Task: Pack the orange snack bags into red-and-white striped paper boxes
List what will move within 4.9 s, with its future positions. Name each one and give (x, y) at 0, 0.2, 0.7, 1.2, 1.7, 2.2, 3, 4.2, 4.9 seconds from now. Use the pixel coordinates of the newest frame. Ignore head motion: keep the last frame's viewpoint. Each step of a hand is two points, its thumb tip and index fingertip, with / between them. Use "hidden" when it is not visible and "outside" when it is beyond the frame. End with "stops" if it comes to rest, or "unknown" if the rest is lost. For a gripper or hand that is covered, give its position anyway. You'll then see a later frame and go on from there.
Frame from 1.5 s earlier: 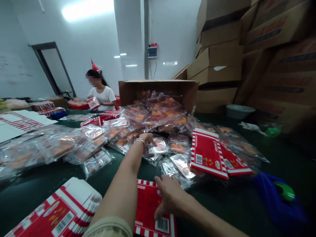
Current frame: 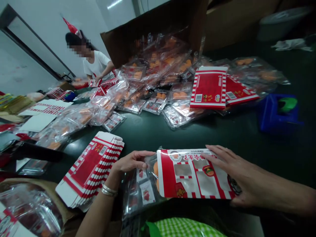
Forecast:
red-and-white striped paper box: (197, 174) (195, 174) (196, 165) (186, 170) (196, 150) (193, 181) outside outside outside
clear bag of orange snacks: (144, 186) (144, 178) (151, 168) hidden hidden hidden hidden hidden hidden
left hand: (147, 168)/(155, 155) (152, 162)/(161, 153) (165, 151)/(167, 147) (162, 163)/(156, 156) (173, 144)/(172, 135) (182, 174)/(172, 147) (176, 177)/(180, 181) (183, 178)/(185, 179) (204, 186)/(205, 189)
right hand: (229, 192)/(203, 155) (226, 188)/(205, 153) (223, 182)/(203, 150) (215, 191)/(193, 152) (194, 161)/(187, 146) (207, 165)/(204, 148) (225, 194)/(219, 197) (226, 197)/(217, 193) (228, 195)/(216, 189)

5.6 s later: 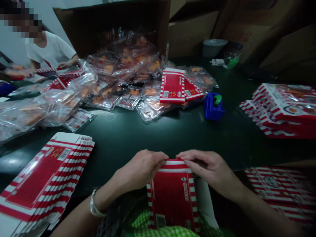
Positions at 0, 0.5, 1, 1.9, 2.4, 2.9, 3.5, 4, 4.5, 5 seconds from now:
red-and-white striped paper box: (173, 196) (177, 188) (182, 191) (182, 196) (179, 194) (178, 198) (179, 166) stops
blue tape dispenser: (214, 106) (214, 106) (214, 106) (214, 106) (214, 106) (214, 106) (214, 106) (220, 106) stops
left hand: (165, 161)/(168, 167) (154, 154)/(154, 144) (164, 160)/(161, 157) (162, 162)/(159, 158) (158, 162)/(153, 159) (160, 162)/(154, 162) (164, 150)/(164, 152) unknown
right hand: (185, 162)/(181, 164) (189, 160)/(187, 157) (186, 155)/(185, 159) (170, 161)/(166, 164) (173, 163)/(159, 156) (173, 166)/(163, 162) (216, 120)/(227, 116) (228, 101)/(228, 103) (237, 107)/(234, 107) (231, 110)/(228, 112)

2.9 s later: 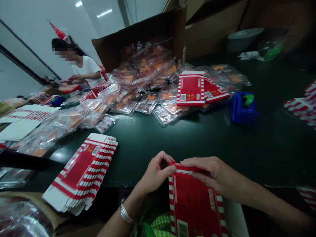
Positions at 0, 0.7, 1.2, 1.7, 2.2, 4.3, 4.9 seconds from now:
red-and-white striped paper box: (197, 203) (198, 171) (197, 171) (196, 170) (195, 170) outside outside
blue tape dispenser: (244, 108) (244, 108) (248, 107) stops
left hand: (176, 165)/(171, 165) (181, 153)/(181, 157) unknown
right hand: (191, 170)/(180, 165) (244, 123)/(260, 118) (261, 100)/(260, 103) (273, 107)/(269, 108) (266, 111)/(262, 113) unknown

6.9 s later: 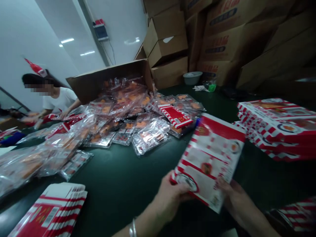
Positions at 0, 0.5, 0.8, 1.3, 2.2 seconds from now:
red-and-white striped paper box: (210, 161) (215, 190) (214, 192) (202, 191) (179, 206)
clear bag of orange snacks: (151, 134) (152, 134) (136, 141) (131, 199) (140, 221)
left hand: (188, 186)/(185, 172) (151, 125)/(149, 123) (134, 141)/(134, 142) (124, 209)/(127, 198) (141, 204)/(142, 189)
right hand: (216, 173)/(205, 165) (224, 181)/(219, 173) (218, 183)/(205, 165) (215, 219)/(195, 172) (213, 235)/(181, 189)

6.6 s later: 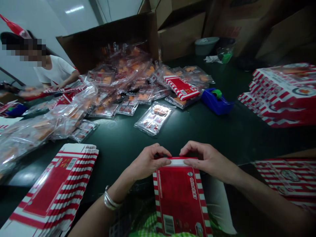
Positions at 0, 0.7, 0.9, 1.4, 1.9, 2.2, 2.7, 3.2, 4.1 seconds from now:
red-and-white striped paper box: (180, 197) (174, 189) (175, 187) (174, 184) (176, 183) (172, 182) (171, 181) (175, 186) (181, 190)
left hand: (171, 159)/(171, 156) (164, 153)/(166, 156) (165, 152)/(165, 155) (164, 150)/(160, 153) (165, 153)/(168, 154) (163, 151)/(162, 154) (164, 151)/(160, 155) (155, 155)/(156, 157) (159, 164)/(159, 157)
right hand: (184, 157)/(185, 157) (175, 150)/(174, 154) (181, 151)/(174, 150) (176, 146)/(177, 151) (174, 153)/(179, 155) (171, 149)/(173, 152) (174, 148)/(176, 151) (185, 157)/(184, 159) (179, 160)/(170, 158)

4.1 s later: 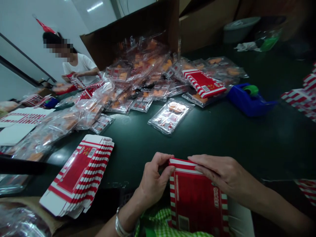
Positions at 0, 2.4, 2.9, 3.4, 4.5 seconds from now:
red-and-white striped paper box: (198, 197) hidden (200, 166) (215, 153) (226, 168)
right hand: (197, 165)/(186, 161) (268, 98)/(264, 99) unknown

